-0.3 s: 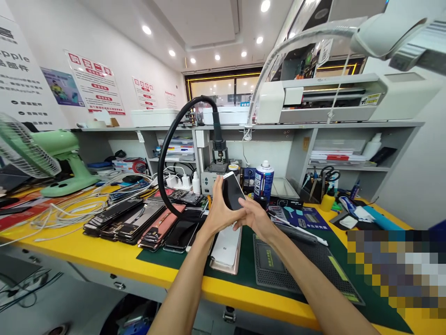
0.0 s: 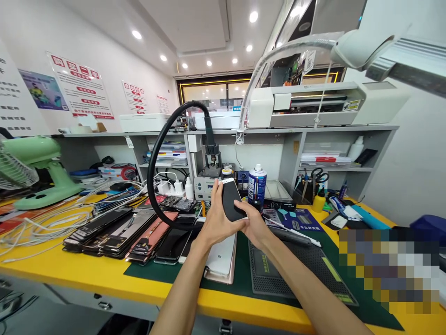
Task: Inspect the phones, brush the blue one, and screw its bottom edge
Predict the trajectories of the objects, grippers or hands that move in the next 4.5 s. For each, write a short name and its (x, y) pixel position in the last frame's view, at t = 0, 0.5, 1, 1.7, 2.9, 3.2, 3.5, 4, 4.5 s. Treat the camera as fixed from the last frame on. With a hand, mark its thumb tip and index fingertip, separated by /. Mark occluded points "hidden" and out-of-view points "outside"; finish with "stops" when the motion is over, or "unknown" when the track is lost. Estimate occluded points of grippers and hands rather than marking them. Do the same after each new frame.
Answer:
white and rose-gold phone: (233, 200) (241, 193) (251, 188) (253, 199) (231, 209) (226, 220) (226, 210) (229, 216) (231, 208)
left hand: (246, 220)/(223, 181) (250, 215)/(225, 183) (250, 214)/(242, 194) (250, 224)/(250, 210) (234, 216)/(226, 233) (224, 210)/(217, 228) (233, 216)/(227, 234) (216, 202)/(224, 219) (223, 194)/(220, 202)
right hand: (234, 201)/(228, 198) (249, 188)/(235, 185) (259, 186)/(243, 186) (256, 188)/(244, 201) (239, 198)/(236, 218) (232, 205)/(230, 225) (235, 206)/(230, 222) (231, 204)/(232, 222) (236, 200)/(221, 215)

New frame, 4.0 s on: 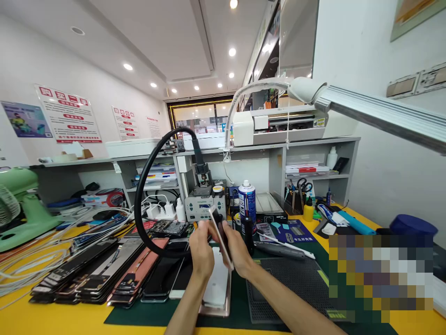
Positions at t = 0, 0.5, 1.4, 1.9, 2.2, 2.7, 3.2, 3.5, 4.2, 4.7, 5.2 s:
white and rose-gold phone: (221, 237) (223, 229) (212, 231) (209, 266) (218, 270) (222, 273) (220, 282) (218, 279) stops
blue phone: (162, 273) (162, 273) (162, 273) (162, 273) (162, 273) (162, 273) (162, 273) (162, 273) (159, 286) (183, 260) (203, 274)
left hand: (206, 225)/(215, 241) (213, 214)/(212, 223) (217, 225)/(212, 229) (218, 262)/(199, 269) (226, 268)/(209, 266) (232, 270)/(213, 267) (168, 280)/(169, 278) (157, 304)/(169, 279) (140, 327)/(157, 305) (168, 282)/(162, 274) (202, 263)/(220, 270)
right hand: (222, 224)/(224, 244) (227, 220)/(213, 238) (220, 232)/(216, 247) (230, 222)/(227, 222) (224, 230)/(223, 232) (223, 232)/(222, 235) (216, 258)/(219, 260) (218, 267)/(220, 269) (218, 267)/(219, 267) (209, 243)/(203, 241) (227, 225)/(224, 234)

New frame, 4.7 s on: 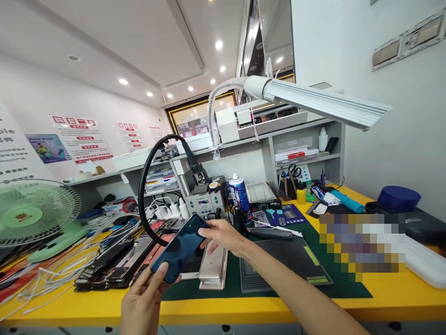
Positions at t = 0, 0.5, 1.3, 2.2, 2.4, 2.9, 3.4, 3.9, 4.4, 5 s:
blue phone: (180, 248) (195, 258) (200, 206) (208, 209) (208, 209) (220, 215) (220, 216) (224, 220) (227, 224) (230, 229)
left hand: (166, 264)/(163, 259) (192, 248)/(209, 252) (193, 203)/(207, 199) (201, 207)/(215, 205) (201, 207)/(213, 204) (212, 210)/(226, 207) (213, 209)/(232, 214) (215, 210)/(235, 221) (220, 214)/(240, 225) (226, 217)/(242, 233)
right hand: (197, 232)/(196, 231) (210, 215)/(212, 223) (231, 206)/(243, 213) (232, 208)/(236, 206) (222, 209)/(228, 203) (219, 217)/(223, 203) (221, 209)/(224, 215) (228, 202)/(233, 220) (232, 202)/(232, 202) (225, 201)/(243, 208)

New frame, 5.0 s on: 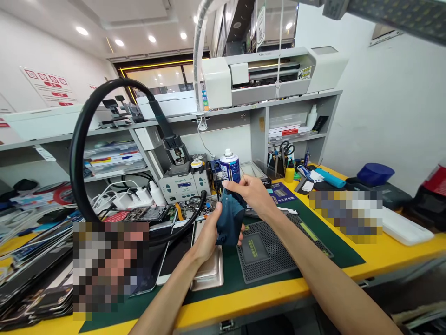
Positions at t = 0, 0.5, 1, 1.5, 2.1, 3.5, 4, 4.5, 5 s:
blue phone: (230, 217) (224, 209) (212, 202) (200, 198) (194, 197) (199, 199) (207, 201) stops
left hand: (223, 202)/(243, 219) (204, 196)/(232, 198) (193, 194)/(217, 191) (185, 193)/(203, 184) (181, 192)/(203, 188) (185, 193)/(205, 192) (187, 196)/(217, 193) (190, 195)/(212, 193) (191, 193)/(216, 193)
right hand: (224, 182)/(244, 191) (215, 191)/(231, 173) (202, 215)/(224, 182) (198, 227)/(214, 194) (200, 221)/(205, 206) (203, 224)/(213, 209) unknown

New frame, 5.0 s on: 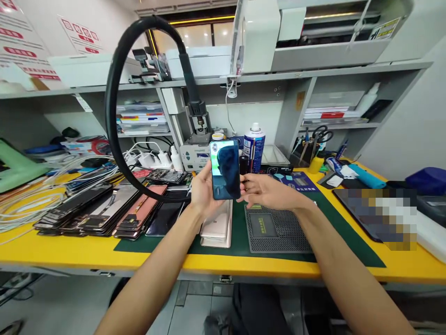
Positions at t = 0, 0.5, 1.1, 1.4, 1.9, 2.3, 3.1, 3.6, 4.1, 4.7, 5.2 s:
blue phone: (225, 169) (220, 168) (234, 177) (235, 181) (244, 187) (241, 187) (241, 187) (243, 187) (245, 191) (243, 189) (235, 179)
left hand: (212, 161)/(237, 165) (207, 161)/(230, 162) (222, 166)/(244, 169) (226, 167)/(250, 177) (226, 170)/(257, 182) (228, 168)/(258, 184) (234, 171)/(258, 186) (235, 173)/(258, 191) (240, 175)/(260, 197) (231, 168)/(257, 186) (220, 163)/(247, 168)
right hand: (242, 201)/(234, 189) (237, 189)/(235, 170) (244, 184)/(249, 140) (250, 174)/(247, 150) (256, 163)/(255, 160) (260, 159)/(260, 162) (258, 157)/(261, 165) (257, 158)/(264, 167) (252, 158)/(271, 171) (245, 163)/(257, 166) unknown

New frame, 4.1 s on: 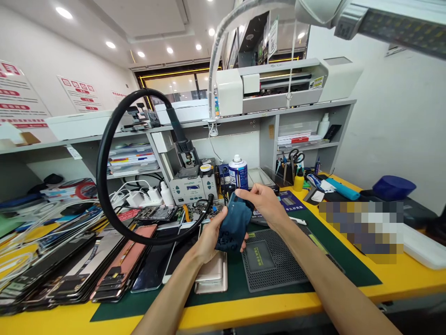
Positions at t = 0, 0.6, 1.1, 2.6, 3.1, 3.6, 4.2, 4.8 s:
blue phone: (234, 222) (232, 220) (223, 210) (221, 206) (223, 212) (226, 213) (228, 217) (226, 217)
left hand: (228, 206)/(249, 226) (219, 201)/(245, 215) (207, 197)/(234, 198) (222, 202)/(224, 199) (223, 206)/(227, 199) (229, 208)/(227, 200) (218, 199)/(232, 204) (217, 199)/(241, 208)
right hand: (236, 189)/(255, 198) (231, 194)/(243, 194) unknown

